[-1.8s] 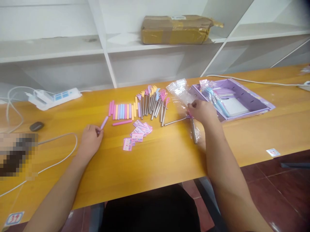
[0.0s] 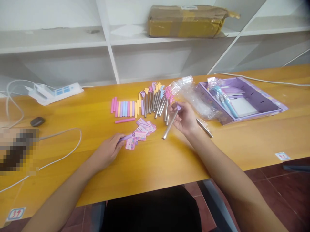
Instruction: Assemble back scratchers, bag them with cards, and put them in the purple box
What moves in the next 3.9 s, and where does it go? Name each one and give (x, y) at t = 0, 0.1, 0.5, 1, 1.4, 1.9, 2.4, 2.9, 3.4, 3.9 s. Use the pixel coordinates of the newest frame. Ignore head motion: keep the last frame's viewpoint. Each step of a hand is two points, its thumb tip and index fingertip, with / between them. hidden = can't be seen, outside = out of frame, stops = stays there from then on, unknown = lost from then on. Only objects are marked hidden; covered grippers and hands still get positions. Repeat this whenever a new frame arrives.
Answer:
purple handle sleeve: (125, 138) (126, 138) (127, 139) (126, 138) (124, 136) (125, 138) (127, 139) (130, 142) (132, 144) (134, 151)
telescopic back scratcher with purple claw: (171, 123) (171, 124) (152, 122) (152, 121) (153, 121) (153, 122) (150, 125) (147, 130) (145, 133) (145, 138)
left hand: (123, 142)/(127, 138) (124, 142)/(127, 139) (125, 142)/(128, 139) (123, 141)/(126, 138) (122, 140)/(125, 137) (122, 141)/(126, 138) (125, 143)/(129, 139) (127, 145)/(132, 142) (130, 147)/(133, 148) (134, 155)/(134, 159)
right hand: (175, 100)/(175, 109) (172, 103)/(173, 109) (163, 107)/(159, 113) (167, 106)/(161, 113) (172, 109)/(162, 114) (168, 111)/(159, 114) (160, 117)/(151, 123) (152, 126)/(142, 131) (147, 131)/(138, 138) (145, 136)/(135, 136)

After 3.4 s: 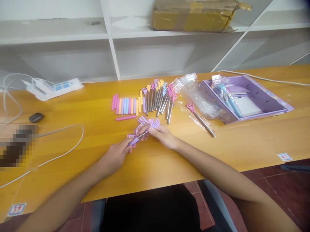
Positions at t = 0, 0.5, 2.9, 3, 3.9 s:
purple handle sleeve: (133, 142) (135, 149) (133, 156) (132, 157) (133, 150)
telescopic back scratcher with purple claw: (146, 131) (147, 136) (196, 116) (185, 119) (141, 140)
left hand: (131, 145)/(134, 146) (135, 153)/(135, 157) (137, 156)/(129, 165) (136, 156)/(130, 165) (134, 151)/(128, 161)

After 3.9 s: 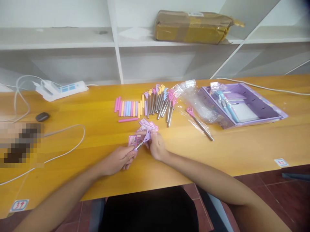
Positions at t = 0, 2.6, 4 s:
purple handle sleeve: (134, 150) (136, 157) (131, 151)
telescopic back scratcher with purple claw: (143, 141) (224, 126) (141, 145)
left hand: (136, 151)/(130, 161) (140, 157)/(130, 165) (138, 151)/(132, 157)
right hand: (153, 130)/(136, 139) (309, 93)/(306, 93) (148, 129)/(140, 142)

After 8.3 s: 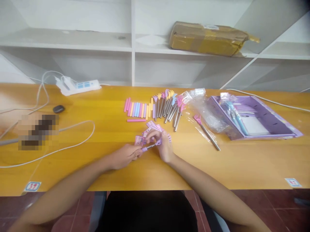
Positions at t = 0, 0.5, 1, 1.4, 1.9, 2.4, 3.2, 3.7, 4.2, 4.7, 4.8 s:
purple handle sleeve: (143, 150) (140, 144) (139, 144) (140, 143) (136, 134) (133, 136) (169, 146) (164, 155) (168, 152) stops
telescopic back scratcher with purple claw: (154, 145) (154, 136) (151, 136) (151, 136) (146, 125) (144, 125) (166, 124) (160, 131) (152, 139) (150, 141) (150, 141)
clear plastic bag: (205, 132) (205, 132) (203, 127) (202, 124) (176, 115) (147, 154) (140, 144) (132, 130) (122, 123) stops
back scratcher with pink claw: (206, 132) (206, 132) (205, 133) (204, 133) (202, 134) (199, 127) stops
left hand: (144, 150)/(138, 158) (140, 144)/(136, 153) (140, 143)/(136, 152) (139, 143)/(136, 152) (138, 140)/(141, 137) (140, 142)/(141, 143) (125, 125)/(123, 128) (131, 130)/(130, 129) (127, 127)/(123, 130) (131, 130)/(127, 135) (130, 130)/(127, 134)
right hand: (166, 129)/(147, 141) (154, 138)/(151, 141) unknown

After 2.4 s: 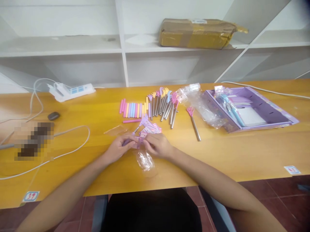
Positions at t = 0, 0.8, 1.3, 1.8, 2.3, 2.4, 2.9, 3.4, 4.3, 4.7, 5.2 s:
purple handle sleeve: (130, 137) (165, 145) (160, 155) (164, 151) (165, 152) (165, 153) (167, 155) (167, 157) (153, 145) (149, 141) (148, 142)
telescopic back scratcher with purple claw: (140, 126) (161, 123) (155, 131) (148, 140) (146, 141) (146, 141) (146, 143) (147, 145) (144, 144) (136, 134) (137, 136)
clear plastic bag: (142, 155) (134, 146) (125, 132) (115, 125) (116, 127) (116, 127) (120, 129) (119, 126) (121, 126) (108, 120) (106, 118)
left hand: (137, 143)/(138, 144) (120, 127)/(118, 130) (126, 132)/(125, 131) (122, 129)/(119, 133) (126, 132)/(123, 137) (126, 131)/(123, 136) (131, 135)/(129, 140) (129, 133)/(129, 134) (133, 137)/(132, 136) (123, 128)/(122, 128) (129, 132)/(127, 133)
right hand: (143, 141)/(145, 145) (164, 118)/(163, 132) (143, 141)/(149, 138) (150, 138)/(155, 152) (146, 141)/(145, 153) (146, 140)/(146, 152) (145, 143)/(145, 148) (143, 153)/(140, 129) (142, 147)/(142, 124) (145, 141)/(142, 127) (144, 142)/(141, 126)

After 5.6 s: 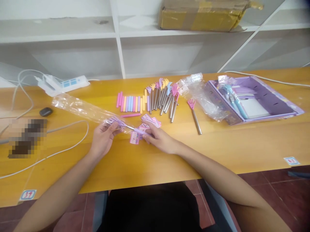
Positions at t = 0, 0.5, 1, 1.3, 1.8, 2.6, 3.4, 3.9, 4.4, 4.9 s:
purple handle sleeve: (141, 133) (138, 135) (132, 133) (134, 135) (130, 136) (124, 130) (131, 137) (131, 138) (136, 141) (140, 167)
telescopic back scratcher with purple claw: (125, 126) (121, 128) (114, 121) (115, 123) (117, 120) (113, 115) (117, 120) (116, 120) (121, 120) (144, 138)
clear plastic bag: (92, 112) (101, 120) (102, 114) (106, 116) (118, 122) (117, 122) (114, 119) (114, 119) (121, 121) (142, 147)
left hand: (118, 123)/(118, 123) (132, 134)/(132, 134) (123, 125)/(123, 127) (128, 130)/(128, 131) (137, 143)/(138, 143) (129, 133)/(131, 129) (139, 148)/(138, 143) (139, 148)/(139, 143) (137, 146)/(136, 143) (140, 176)/(144, 168)
right hand: (143, 136)/(140, 121) (141, 141)/(138, 121) (140, 141)/(140, 139) (142, 144)/(142, 139) (138, 147)/(139, 140) (143, 147)/(141, 147) (140, 145)/(139, 139) (139, 147)/(150, 147) (141, 143)/(146, 152) (148, 132)/(148, 139)

